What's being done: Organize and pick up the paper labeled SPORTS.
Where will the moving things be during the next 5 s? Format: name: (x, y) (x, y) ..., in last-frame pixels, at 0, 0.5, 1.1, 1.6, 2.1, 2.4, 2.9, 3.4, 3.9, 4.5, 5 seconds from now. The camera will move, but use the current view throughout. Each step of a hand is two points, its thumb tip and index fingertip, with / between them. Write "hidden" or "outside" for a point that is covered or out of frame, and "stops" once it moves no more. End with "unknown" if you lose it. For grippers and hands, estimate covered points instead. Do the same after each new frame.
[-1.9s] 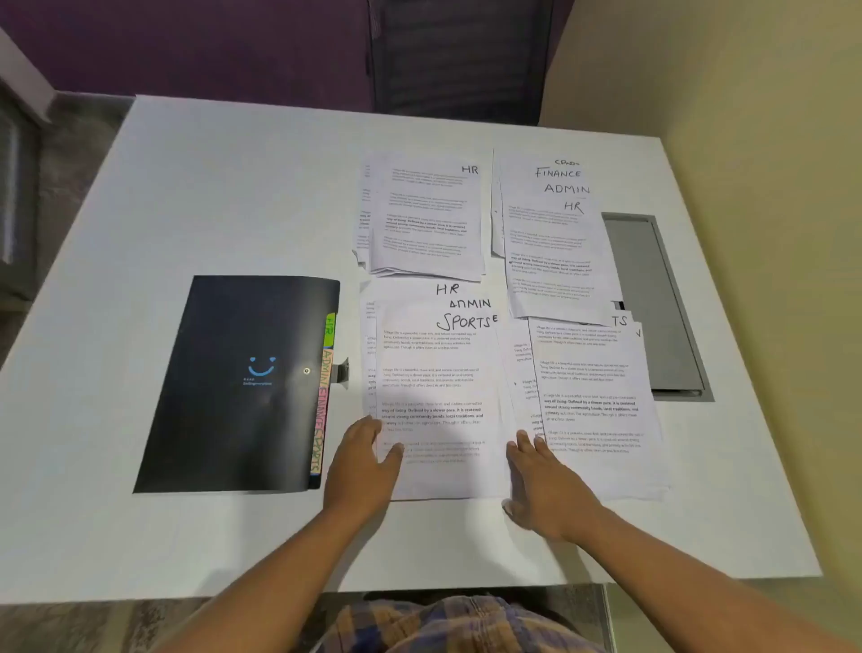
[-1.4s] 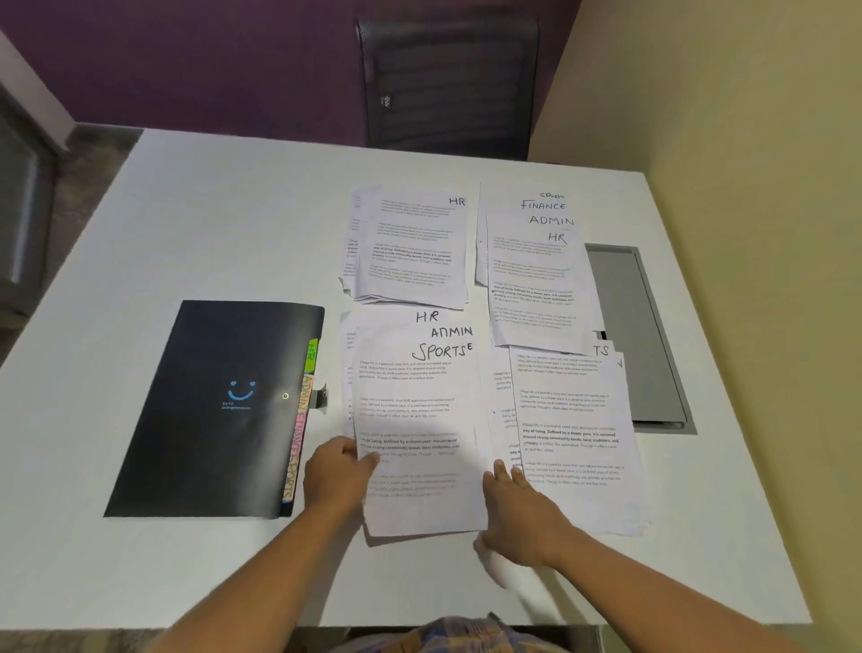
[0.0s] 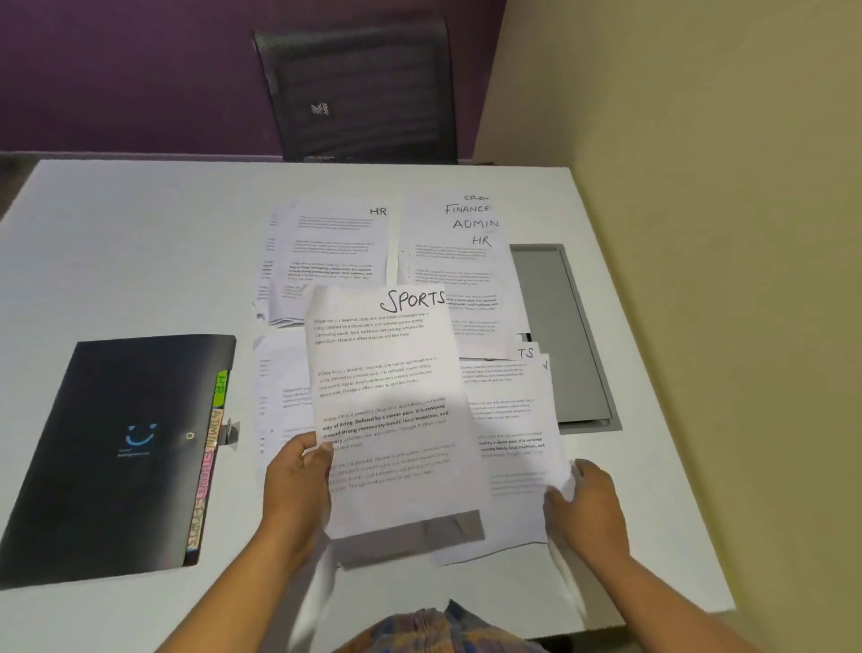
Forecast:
SPORTS sheet: (393, 407) (380, 414) (370, 419) (345, 396) (345, 395) (390, 397) (421, 392) (429, 396) (429, 392) (381, 392) (365, 396)
SPORTS sheet with creased corner: (509, 444) (502, 450) (503, 452) (548, 449) (440, 378) (428, 378) (438, 372) (446, 373) (447, 376) (401, 380) (388, 382)
left hand: (325, 445)/(339, 440) (314, 452)/(326, 446) (308, 459)/(317, 453) (289, 441)/(294, 432) (337, 429)/(348, 421) (353, 433)/(329, 418) (373, 478)/(369, 497) (368, 449)/(360, 501) (363, 485)/(354, 523) (305, 486)/(313, 503) (292, 506)/(322, 487)
right hand: (547, 487)/(568, 468) (544, 500)/(568, 489) (561, 513)/(574, 522) (626, 536)/(619, 533) (514, 456)/(514, 432) (478, 444)/(466, 432) (485, 447)/(476, 433) (492, 457)/(481, 444) (489, 454)/(482, 441) (426, 469)/(415, 463) (410, 473)/(398, 461)

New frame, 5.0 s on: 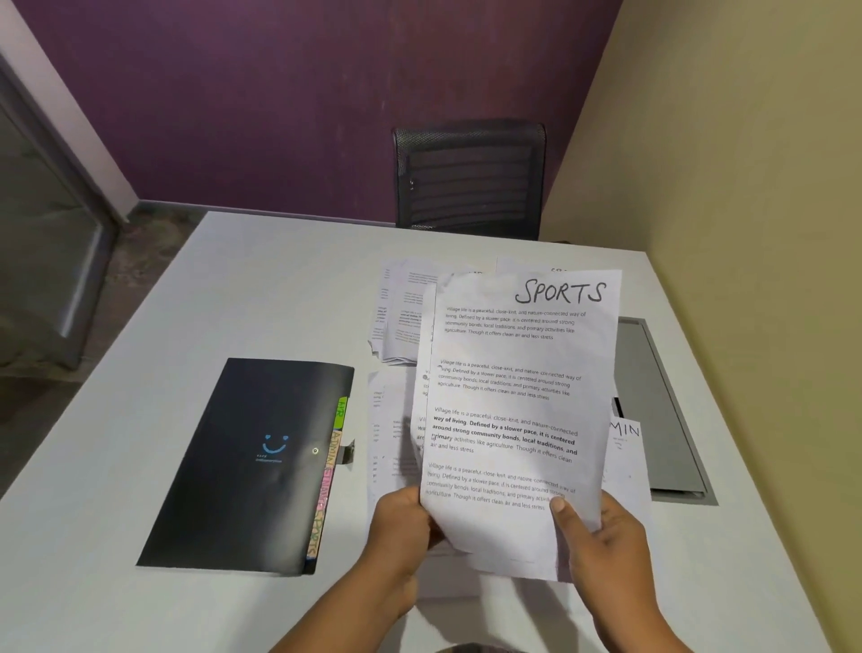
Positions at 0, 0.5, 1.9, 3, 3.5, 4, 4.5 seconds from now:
SPORTS sheet: (506, 428) (520, 414) (505, 427) (482, 404) (488, 435) (510, 452) (523, 481)
SPORTS sheet with creased corner: (519, 420) (531, 404) (505, 423) (484, 408) (490, 438) (512, 457) (523, 485)
paper stack topped by large FINANCE heading: (622, 469) (622, 469) (622, 469) (592, 501) (623, 512) (644, 512) (675, 450)
left hand: (440, 518)/(468, 505) (457, 510)/(449, 535) (472, 421)/(460, 405) (424, 431)/(433, 420) (435, 463)/(436, 449) (454, 480)/(453, 464) (464, 496)/(467, 490)
right hand: (555, 500)/(547, 486) (569, 484)/(565, 471) (535, 431)/(534, 406) (616, 519)/(666, 526) (637, 554)/(660, 554) (655, 574)/(667, 546) (577, 484)/(571, 503)

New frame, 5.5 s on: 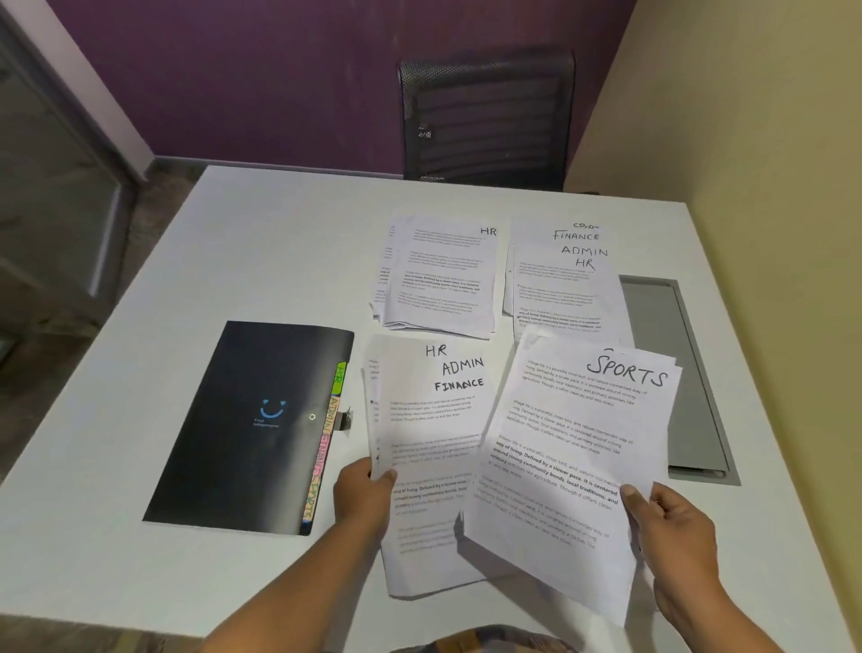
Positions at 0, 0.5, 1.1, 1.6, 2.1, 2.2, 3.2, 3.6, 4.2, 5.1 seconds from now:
SPORTS sheet: (572, 460) (571, 464) (559, 462) (537, 369) (507, 387) (501, 378) (500, 290) (491, 294) (492, 306) (503, 283)
SPORTS sheet with creased corner: (570, 469) (568, 471) (556, 470) (527, 388) (500, 390) (497, 382) (499, 292) (491, 295) (492, 308) (503, 283)
SPORTS sheet with small bold heading: (566, 224) (566, 224) (566, 224) (566, 224) (566, 224) (566, 224) (566, 224) (566, 224) (566, 224) (589, 235)
paper stack topped by bold FINANCE heading: (434, 464) (427, 466) (422, 454) (440, 492) stops
fanned FINANCE, ADMIN, HR sheets: (568, 294) (568, 294) (568, 294) (568, 294) (568, 294) (568, 294) (584, 288) (579, 283) (572, 280) (581, 242)
left hand: (390, 467)/(396, 470) (383, 480)/(383, 466) (387, 440)/(367, 439) (479, 395)/(478, 377) (460, 392)/(462, 377) (461, 380)/(463, 370) (463, 321)/(468, 314) (459, 321)/(464, 314) (462, 331)/(465, 325) (466, 312)/(471, 305)
right hand: (624, 488)/(650, 529) (619, 487)/(644, 517) (610, 484)/(625, 518) (567, 424)/(569, 415) (545, 419)/(541, 417) (552, 404)/(542, 391) (599, 332)/(617, 332) (606, 322)/(608, 321) (586, 322)/(610, 314) (596, 309)/(606, 297)

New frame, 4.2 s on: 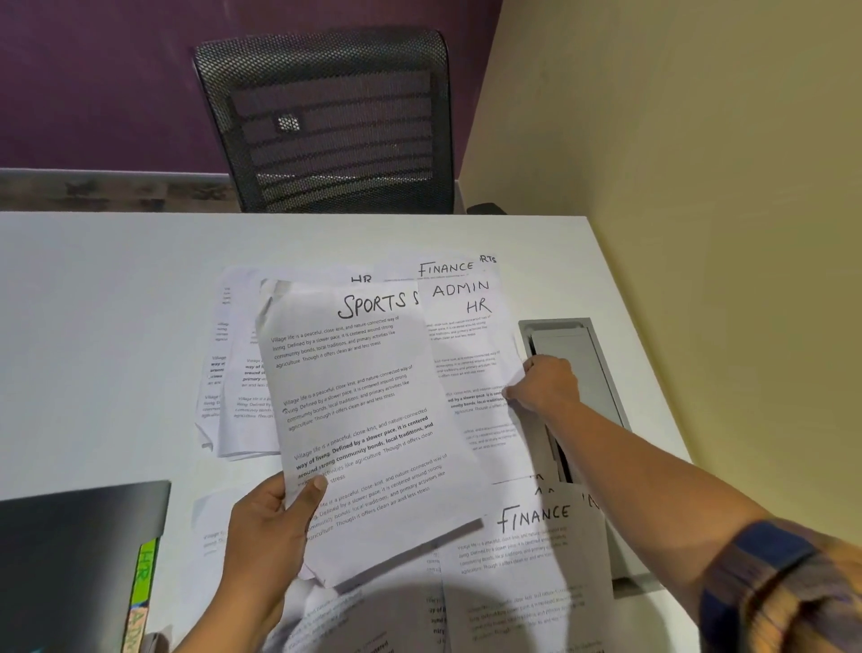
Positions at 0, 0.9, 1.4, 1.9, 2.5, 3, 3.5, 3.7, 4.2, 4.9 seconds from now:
SPORTS sheet: (366, 424) (378, 385) (380, 392) (364, 414) (372, 531) (340, 629) outside (400, 619) hidden hidden
SPORTS sheet with creased corner: (366, 428) (378, 386) (380, 393) (364, 418) (349, 551) (274, 651) outside (401, 644) hidden hidden
SPORTS sheet with small bold heading: (482, 260) (488, 278) (547, 315) (668, 239) (509, 557) (495, 642) outside outside (389, 606) (403, 537)
fanned FINANCE, ADMIN, HR sheets: (471, 370) (481, 350) (498, 366) stops
left hand: (322, 479)/(327, 465) (328, 442)/(335, 428) (328, 447)/(334, 434) (305, 481)/(310, 467) (316, 643)/(330, 608) outside outside outside outside (290, 570)/(290, 569)
right hand: (497, 394)/(523, 375) (506, 378)/(516, 364) (595, 342)/(583, 321) (815, 327)/(821, 290) outside outside outside outside outside (453, 568)/(451, 569)

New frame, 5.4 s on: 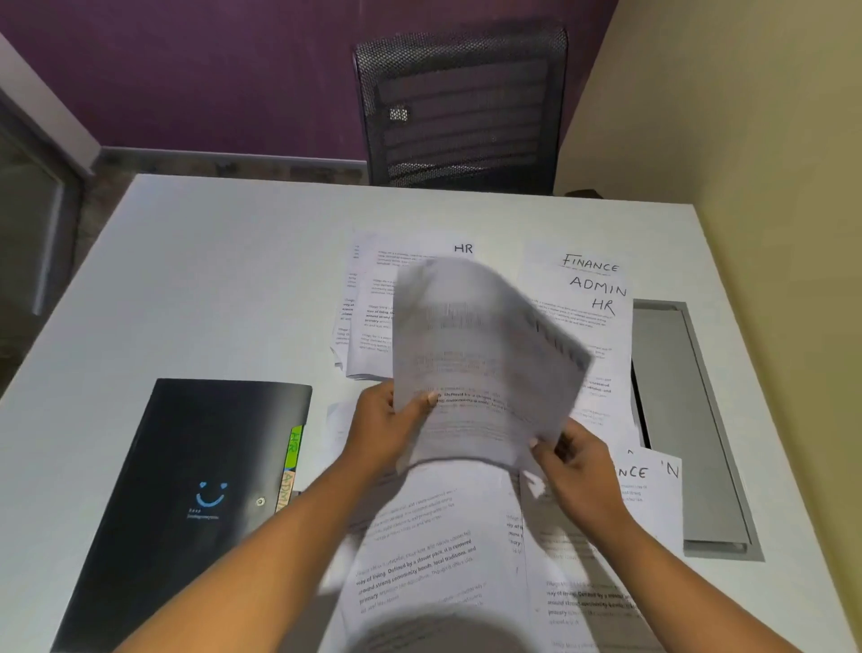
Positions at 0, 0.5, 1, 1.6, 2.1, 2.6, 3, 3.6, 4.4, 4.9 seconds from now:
SPORTS sheet with small bold heading: (482, 370) (504, 393) (519, 393) (518, 392) (516, 402) stops
SPORTS sheet with stamp: hidden hidden hidden hidden (403, 245) (403, 245) (403, 245) (403, 245) (406, 258) (387, 277)
paper stack topped by HR sheet: (391, 299) (391, 299) (391, 299) (423, 297) (419, 308) (421, 318) (424, 310) (415, 329) stops
left hand: (437, 393)/(438, 386) (373, 338)/(374, 343) (399, 346)/(358, 340) (386, 322)/(380, 320) (387, 354)/(376, 353) (373, 335)/(363, 347) (383, 320)/(378, 319) (378, 341)/(347, 326) (375, 347)/(368, 332) (366, 311)/(345, 329)
right hand: (528, 437)/(525, 436) (546, 434)/(539, 418) (562, 433)/(556, 417) (558, 435)/(553, 421) (554, 439)/(548, 427) (548, 441)/(548, 434) (552, 445)/(541, 433) (553, 443)/(542, 433) (544, 432)/(542, 432) (542, 427)/(540, 428)

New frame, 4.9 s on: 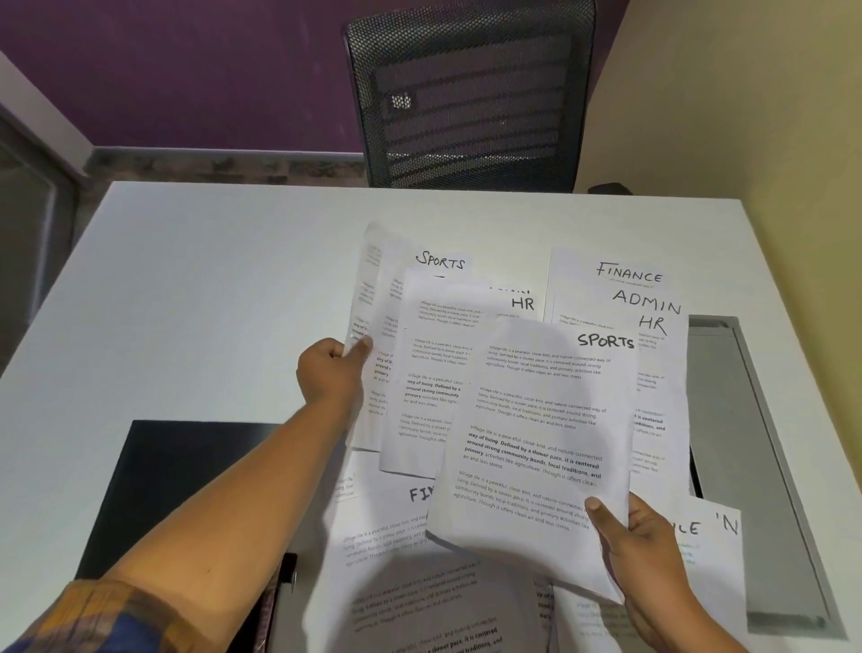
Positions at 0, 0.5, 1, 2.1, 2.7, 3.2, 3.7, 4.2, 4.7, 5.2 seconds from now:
SPORTS sheet with small bold heading: (541, 451) (541, 460) (661, 362) (698, 478) outside hidden hidden hidden hidden hidden
SPORTS sheet with stamp: (391, 303) (273, 238) (542, 645) outside outside outside outside outside outside outside
left hand: (368, 340)/(343, 364) (187, 298)/(201, 287) (385, 623)/(402, 613) outside outside outside outside outside outside outside
right hand: (580, 487)/(574, 483) (603, 529)/(580, 493) (608, 588)/(598, 589) outside outside outside outside outside outside outside

